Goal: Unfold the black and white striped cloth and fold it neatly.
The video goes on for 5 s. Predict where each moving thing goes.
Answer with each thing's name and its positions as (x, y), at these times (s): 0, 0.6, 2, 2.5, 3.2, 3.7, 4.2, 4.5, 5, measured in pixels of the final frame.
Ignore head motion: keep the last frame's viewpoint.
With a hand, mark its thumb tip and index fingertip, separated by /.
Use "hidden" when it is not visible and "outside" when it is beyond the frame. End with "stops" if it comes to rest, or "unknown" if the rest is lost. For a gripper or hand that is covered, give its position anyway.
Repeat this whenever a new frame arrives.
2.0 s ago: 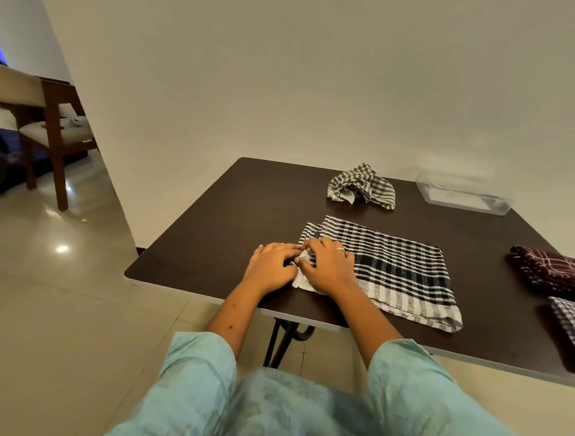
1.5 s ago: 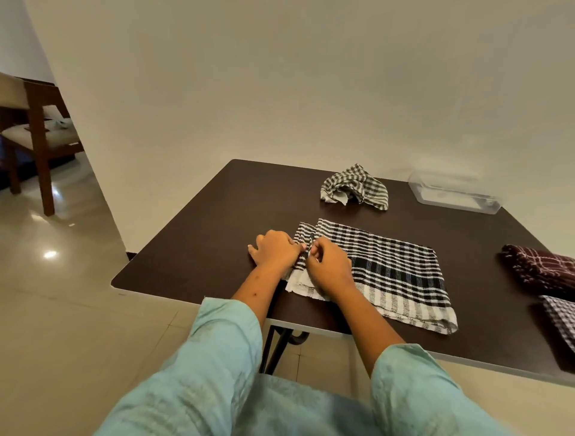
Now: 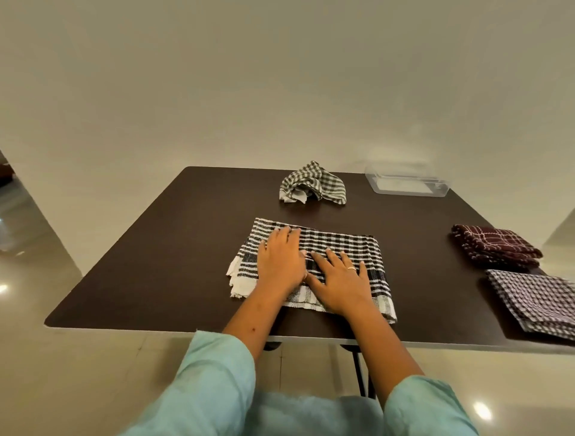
black and white checked cloth: (312, 268) (304, 272) (325, 227) (324, 209) (315, 248) (286, 242) (285, 249) (285, 251) (333, 256)
left hand: (301, 248)/(295, 225) (268, 244)/(274, 210) (282, 207)/(276, 200) (263, 212)/(282, 202) (329, 287)/(321, 262) (282, 261)/(273, 251) (269, 263)/(268, 246) (269, 261)/(264, 243) (318, 285)/(325, 259)
right hand: (305, 271)/(313, 250) (326, 261)/(334, 271) (360, 209)/(363, 203) (363, 224)/(365, 214) (360, 264)/(352, 252) (279, 248)/(272, 222) (277, 256)/(285, 238) (281, 259)/(293, 239) (333, 271)/(350, 275)

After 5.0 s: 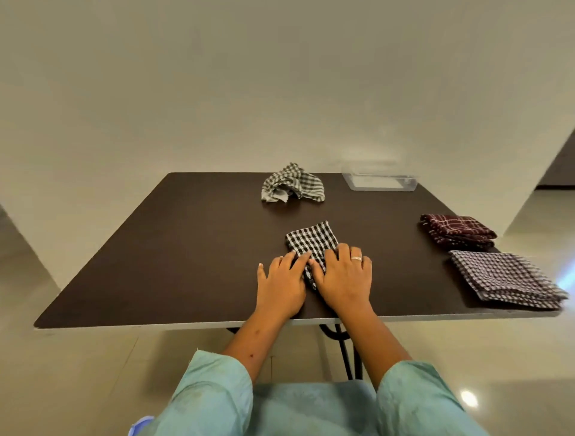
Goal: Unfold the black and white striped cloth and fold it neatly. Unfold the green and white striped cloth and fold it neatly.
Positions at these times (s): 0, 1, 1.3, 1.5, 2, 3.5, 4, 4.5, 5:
black and white checked cloth: (314, 247) (418, 214) (417, 206) (412, 218) stops
green and white checked cloth: (293, 184) (293, 184) (293, 184) (293, 184) (293, 184) (307, 223) (319, 237) (306, 200) (292, 195)
left hand: (301, 273)/(307, 249) (399, 236)/(399, 220) (391, 234)/(389, 214) (371, 233)/(370, 212) (287, 209)/(280, 197) (275, 263)/(275, 242) (281, 210)/(284, 207) (269, 153)/(271, 145) (269, 122)/(281, 105)
right hand: (314, 259)/(330, 263) (425, 236)/(420, 235) (402, 228)/(402, 223) (373, 230)/(369, 227) (303, 214)/(307, 202) (321, 249)/(310, 241) (314, 209)/(314, 203) (322, 179)/(299, 137) (314, 171)/(317, 175)

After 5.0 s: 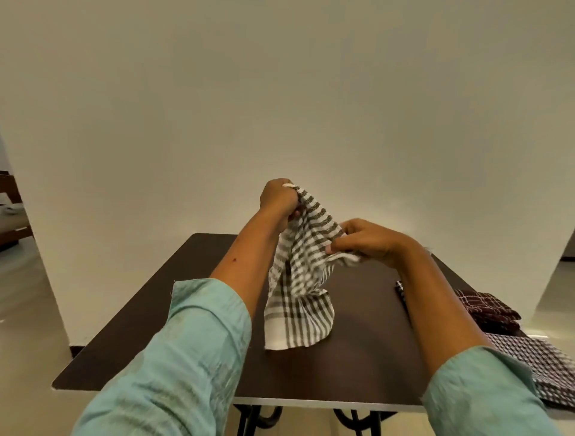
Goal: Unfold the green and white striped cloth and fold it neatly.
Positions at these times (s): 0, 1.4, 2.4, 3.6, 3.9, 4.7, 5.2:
green and white checked cloth: (303, 268) (308, 206) (311, 320) (300, 323) (299, 324) (283, 326) (283, 322)
left hand: (285, 205)/(296, 193) (251, 172)/(251, 163) (221, 315)/(241, 316) (274, 295)/(270, 280) (276, 308)/(267, 297) (303, 316)/(293, 297) (305, 335)/(302, 304)
right hand: (322, 250)/(326, 253) (374, 170)/(366, 165) (394, 281)/(389, 279) (319, 305)/(328, 308) (322, 309)/(329, 302) (304, 296)/(309, 304) (329, 290)/(339, 273)

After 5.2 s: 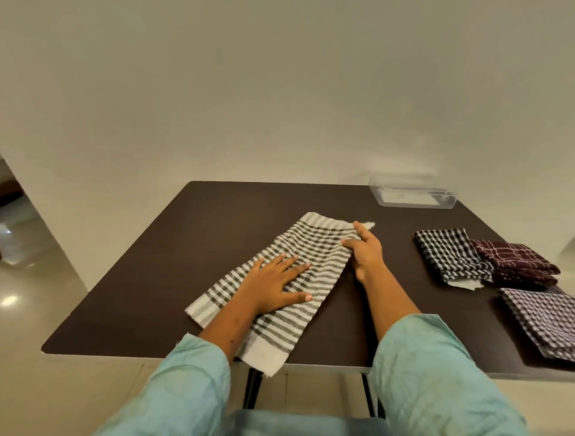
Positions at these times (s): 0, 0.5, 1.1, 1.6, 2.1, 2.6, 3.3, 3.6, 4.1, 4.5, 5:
green and white checked cloth: (289, 279) (287, 266) (284, 272) (298, 279) (314, 267) (332, 277) (327, 281) (324, 275) (309, 288) (327, 286) (328, 292)
left hand: (313, 295)/(310, 260) (265, 274)/(274, 246) (208, 298)/(193, 263) (305, 269)/(318, 224) (337, 295)/(331, 256) (319, 302)/(316, 269) (275, 287)/(292, 268) (260, 291)/(285, 282) (283, 297)/(278, 258) (326, 268)/(327, 238) (307, 285)/(318, 266)
right hand: (340, 244)/(351, 225) (374, 273)/(381, 255) (267, 288)/(272, 267) (320, 243)/(308, 246) (346, 257)/(333, 233) (369, 282)/(364, 267) (333, 291)/(329, 270) (298, 292)/(302, 270) (302, 289)/(301, 270) (327, 267)/(319, 263) (320, 280)/(316, 271)

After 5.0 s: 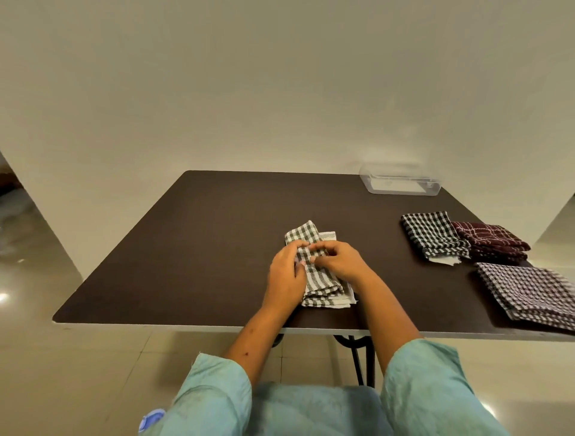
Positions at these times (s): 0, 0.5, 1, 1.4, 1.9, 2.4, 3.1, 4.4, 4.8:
green and white checked cloth: (319, 267) (329, 267) (341, 274) (334, 260) (333, 261) (335, 258) (335, 257) (345, 260) (350, 263)
left hand: (299, 260)/(309, 243) (321, 267)/(322, 252) (347, 295)/(331, 259) (330, 280)/(323, 249) (308, 275)/(321, 256) (313, 268)/(319, 266) (294, 264)/(306, 267) (338, 288)/(333, 257) (353, 276)/(344, 253)
right hand: (312, 257)/(308, 249) (328, 268)/(334, 242) (341, 271)/(355, 259) (325, 268)/(347, 243) (318, 272)/(330, 259) (311, 271)/(308, 269) (318, 282)/(313, 268) (350, 232)/(350, 232) (360, 243)/(360, 242)

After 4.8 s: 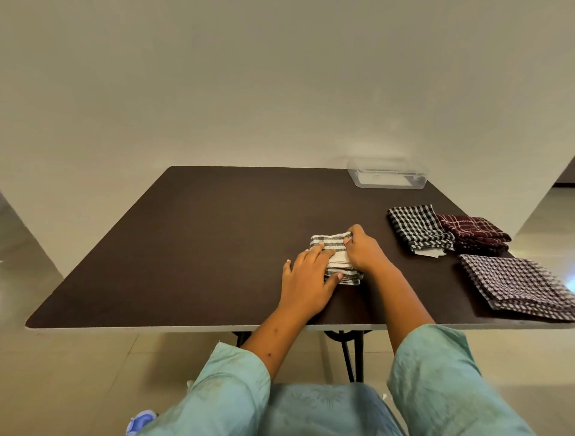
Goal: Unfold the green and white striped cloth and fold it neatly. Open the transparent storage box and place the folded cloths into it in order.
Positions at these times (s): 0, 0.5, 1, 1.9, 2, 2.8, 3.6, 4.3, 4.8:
green and white checked cloth: (337, 258) (335, 259) (353, 249) (512, 283) stops
transparent plastic storage box: (387, 174) (387, 174) (387, 174) (387, 174) (387, 174) (383, 174) (309, 224) stops
left hand: (340, 271)/(332, 248) (327, 272)/(334, 248) (341, 251)/(351, 241) (411, 228)/(421, 220) (394, 209)/(402, 200) (363, 188)/(364, 168) (284, 254)/(276, 225) (281, 259)/(270, 231) (273, 256)/(273, 228)
right hand: (347, 238)/(348, 237) (349, 247)/(346, 225) (352, 265)/(347, 247) (510, 250)/(481, 221) (470, 226)/(450, 205) (403, 187)/(416, 170) (336, 246)/(349, 227) (340, 259)/(350, 242) (282, 251)/(288, 236)

